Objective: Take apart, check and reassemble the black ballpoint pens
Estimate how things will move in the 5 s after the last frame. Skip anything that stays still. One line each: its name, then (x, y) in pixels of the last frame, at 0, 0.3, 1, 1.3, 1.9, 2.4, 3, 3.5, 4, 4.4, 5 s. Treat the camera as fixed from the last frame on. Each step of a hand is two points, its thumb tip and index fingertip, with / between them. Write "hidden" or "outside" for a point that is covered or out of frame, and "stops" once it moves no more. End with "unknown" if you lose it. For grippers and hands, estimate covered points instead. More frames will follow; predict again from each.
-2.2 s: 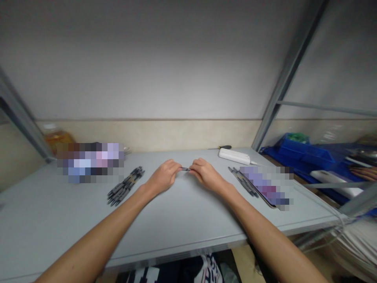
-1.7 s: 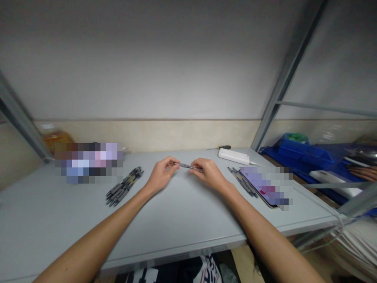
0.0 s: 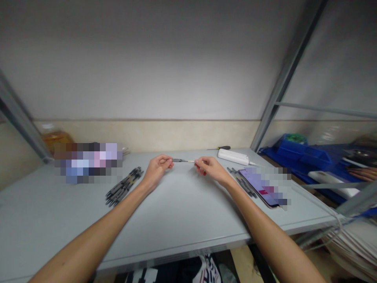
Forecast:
left hand: (174, 160)/(172, 160) (170, 155)/(169, 165) (165, 153)/(164, 162) (167, 154)/(165, 163) (165, 153)/(164, 162) (165, 153)/(164, 163) (171, 155)/(168, 164) (172, 158)/(170, 166) (171, 157)/(169, 158) stops
right hand: (195, 161)/(196, 167) (197, 159)/(197, 156) (204, 155)/(203, 154) (203, 156)/(201, 155) (204, 156)/(203, 154) (204, 156)/(202, 154) (197, 159)/(197, 157) (194, 162)/(195, 162) (196, 161)/(195, 156) (200, 152)/(199, 164) (197, 158)/(196, 157)

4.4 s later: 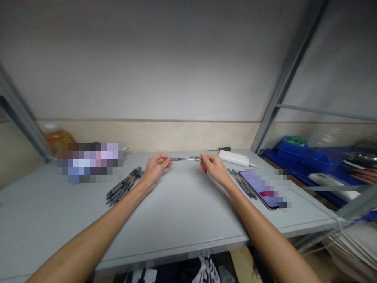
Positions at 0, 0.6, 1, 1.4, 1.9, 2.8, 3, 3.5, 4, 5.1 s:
black ballpoint pen: (183, 159) (183, 159) (184, 160) (185, 162) (184, 163) (184, 166) (184, 166) (187, 165) (212, 173) (212, 175)
left hand: (173, 159)/(170, 159) (173, 159)/(170, 159) (174, 160)/(171, 161) (175, 161)/(173, 161) (176, 162)/(172, 164) (178, 167)/(176, 174) (177, 168)/(176, 173) (181, 170)/(182, 173) (187, 180)/(187, 182) (179, 180)/(177, 185)
right hand: (200, 154)/(199, 165) (197, 159)/(196, 158) (195, 161)/(196, 158) (196, 160)/(196, 158) (195, 164)/(194, 164) (193, 165)/(192, 168) (193, 165)/(193, 170) (197, 159)/(198, 163) (223, 145)/(219, 158) (222, 148)/(223, 161)

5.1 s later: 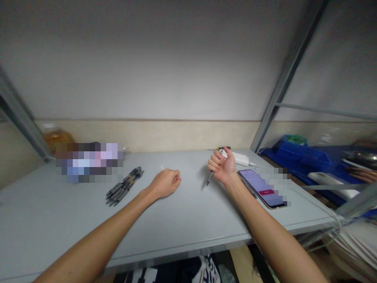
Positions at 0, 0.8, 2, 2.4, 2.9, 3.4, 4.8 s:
black ballpoint pen: (212, 174) (212, 174) hidden (225, 168) (225, 170) (227, 173) hidden
left hand: (179, 179)/(178, 184) (179, 179)/(177, 185) (179, 180)/(177, 186) (179, 181)/(177, 186) (179, 180)/(176, 186) (178, 180)/(176, 186) (153, 172)/(158, 168)
right hand: (222, 147)/(224, 160) (220, 149)/(223, 159) (221, 168)/(223, 169) (224, 168)/(223, 167) (223, 169)/(222, 168) (228, 176)/(224, 173) (196, 172)/(193, 171)

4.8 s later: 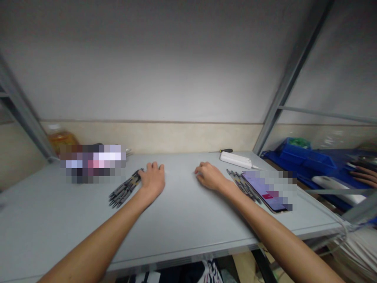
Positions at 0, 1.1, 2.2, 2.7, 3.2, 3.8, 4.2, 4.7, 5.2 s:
black ballpoint pen: hidden hidden (188, 178) (186, 166) (190, 171) (193, 176) (194, 180) (194, 179) (197, 178)
left hand: (157, 175)/(161, 170) (158, 174)/(162, 172) (189, 179)/(190, 176) (177, 169)/(177, 168) (185, 170)/(184, 176) (193, 179)/(189, 178) (192, 182)/(187, 183) (193, 181)/(188, 183) (194, 180)/(192, 181)
right hand: (200, 175)/(196, 174) (197, 179)/(194, 180) (191, 181)/(192, 184) (202, 163)/(201, 168) (196, 173)/(197, 173) (194, 179)/(199, 185) (196, 177)/(200, 180) (196, 179)/(198, 180) (194, 179)/(197, 184)

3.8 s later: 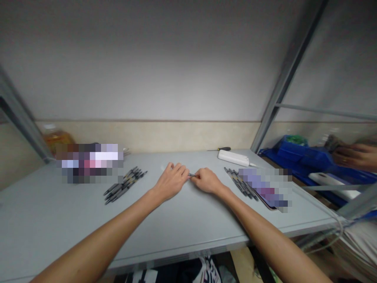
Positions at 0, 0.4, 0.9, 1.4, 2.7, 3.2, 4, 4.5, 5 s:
black ballpoint pen: (190, 175) (190, 178) (190, 177) (193, 176) (191, 174) (189, 171) (185, 167) stops
left hand: (189, 177)/(185, 176) (189, 180)/(183, 182) (189, 179)/(185, 181) (190, 177)/(188, 179) (185, 174)/(188, 178) (187, 172)/(186, 172) (178, 164)/(175, 166) stops
right hand: (191, 177)/(196, 183) (193, 175)/(197, 178) (192, 177)/(195, 178) (190, 177)/(193, 182) (194, 170)/(199, 174) (193, 173)/(196, 173) (196, 166)/(197, 170) (196, 167)/(198, 169) (196, 167)/(196, 164)

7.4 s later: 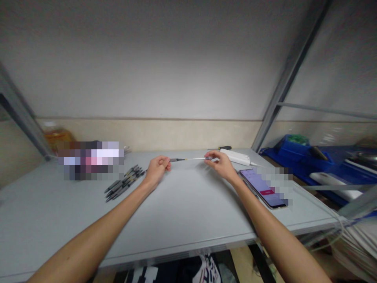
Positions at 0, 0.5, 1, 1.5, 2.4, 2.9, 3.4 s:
black ballpoint pen: (183, 160) (187, 164) (187, 166) (187, 165) (187, 164) (187, 164) (187, 168)
left hand: (172, 158)/(170, 162) (178, 162)/(176, 166) (181, 164)/(177, 164) (180, 164)/(177, 164) (179, 162)/(176, 164) (180, 163)/(176, 164) (183, 164)/(179, 168)
right hand: (205, 160)/(205, 157) (199, 166)/(199, 163) (199, 162)/(201, 174) (201, 160)/(202, 172) (201, 159)/(201, 171) (198, 163)/(199, 165) (193, 173)/(192, 165)

